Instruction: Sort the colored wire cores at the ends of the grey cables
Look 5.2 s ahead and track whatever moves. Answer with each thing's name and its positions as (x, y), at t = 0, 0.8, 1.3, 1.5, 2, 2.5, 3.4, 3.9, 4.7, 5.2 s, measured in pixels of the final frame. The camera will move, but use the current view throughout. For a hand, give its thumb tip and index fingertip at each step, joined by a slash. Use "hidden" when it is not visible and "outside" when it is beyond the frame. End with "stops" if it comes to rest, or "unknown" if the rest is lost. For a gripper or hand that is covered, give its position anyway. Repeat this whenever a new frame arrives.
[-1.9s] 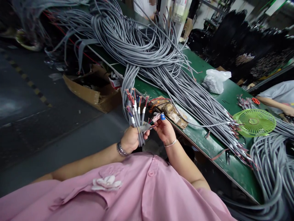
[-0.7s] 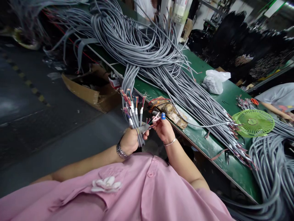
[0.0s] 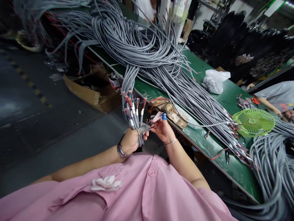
bundle of grey cables: (137, 123) (143, 128) (139, 128) (138, 128) (135, 126) (135, 127) (135, 128) (134, 128) (138, 122) (141, 122)
left hand: (148, 128)/(147, 129) (153, 139)/(150, 141) (150, 135)/(148, 137) (149, 136)/(148, 137) (147, 131)/(146, 133) (146, 131)/(145, 133) (147, 132)/(145, 134) (146, 132)/(144, 134) (149, 128)/(149, 129) (152, 128)/(151, 129)
right hand: (164, 114)/(154, 120) (150, 132)/(150, 132) (150, 131)/(152, 132) (148, 130)/(150, 131) (148, 127)/(149, 128) (147, 128)/(148, 129) (146, 129)/(148, 130) (147, 129)/(149, 130) (165, 113)/(156, 117) (166, 112)/(156, 116)

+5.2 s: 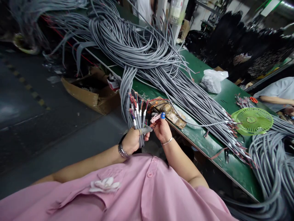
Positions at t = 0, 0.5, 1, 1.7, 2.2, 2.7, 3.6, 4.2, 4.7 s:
left hand: (150, 129)/(150, 130) (147, 129)/(147, 130) (149, 128)/(148, 129) (147, 131)/(146, 133) (147, 134)/(146, 136) (146, 130)/(146, 133) (151, 130)/(149, 131) (147, 129)/(146, 131) (149, 128)/(148, 129)
right hand: (164, 112)/(155, 116) (161, 115)/(155, 118) (161, 112)/(154, 115) (150, 128)/(150, 128) (149, 129)/(150, 131) (163, 118)/(156, 121) (161, 113)/(155, 117) (161, 116)/(156, 118) (162, 113)/(155, 115)

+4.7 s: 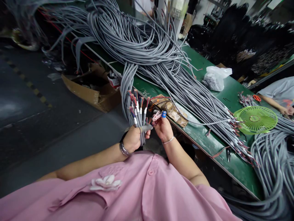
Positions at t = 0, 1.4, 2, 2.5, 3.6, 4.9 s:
right hand: (164, 111)/(156, 113) (164, 111)/(157, 113) (151, 126)/(151, 127) (163, 119)/(156, 121) (163, 111)/(157, 113) (165, 113)/(158, 117)

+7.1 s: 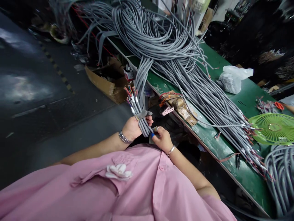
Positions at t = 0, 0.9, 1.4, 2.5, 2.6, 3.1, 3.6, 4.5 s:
bundle of grey cables: (139, 114) (104, 109) (124, 113) (147, 122) (149, 121) (149, 119) stops
single grey cable: hidden (153, 123) (158, 124) (152, 136) stops
left hand: (146, 114)/(149, 114) (113, 103)/(115, 105) (134, 114)/(138, 109) (157, 130)/(156, 134) (158, 130)/(157, 135) (160, 129)/(158, 130) (159, 126)/(157, 128) (158, 126)/(156, 130)
right hand: (154, 135)/(152, 134) (160, 135)/(159, 137) (154, 139)/(153, 138) (159, 125)/(160, 125) (160, 125)/(160, 126) (160, 123)/(161, 125) (160, 123)/(160, 124) (159, 123)/(160, 122)

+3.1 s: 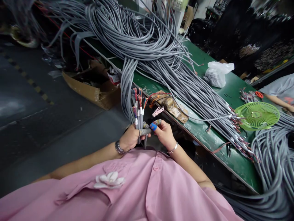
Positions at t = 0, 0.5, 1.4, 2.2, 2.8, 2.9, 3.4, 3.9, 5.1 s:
bundle of grey cables: (139, 122) (137, 121) (137, 121) (135, 121) (134, 120) stops
left hand: (152, 131)/(149, 132) (150, 127)/(148, 131) (149, 128)/(148, 132) (147, 127)/(146, 132) stops
right hand: (151, 125)/(152, 127) (151, 124)/(151, 126) (150, 125)/(151, 124) (150, 125)/(151, 125) (150, 126)/(152, 127) (150, 126)/(152, 127) (151, 127)/(152, 128) (150, 130)/(152, 129) (148, 130)/(150, 130)

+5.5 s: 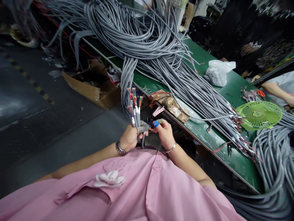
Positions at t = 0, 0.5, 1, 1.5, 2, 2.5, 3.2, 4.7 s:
bundle of grey cables: (136, 121) (137, 121) (137, 121) (137, 120) (137, 117) (142, 113) (139, 115) (137, 116)
left hand: (148, 127)/(147, 131) (148, 128)/(146, 132) (149, 129)/(147, 132) (149, 128)/(147, 132) (147, 124)/(146, 127) (150, 121)/(149, 124) stops
right hand: (155, 122)/(156, 125) (152, 122)/(153, 123) (154, 120)/(155, 124) (152, 122)/(154, 124) (166, 111)/(159, 116) (163, 107)/(157, 111) (163, 109)/(157, 113) (163, 110)/(158, 112)

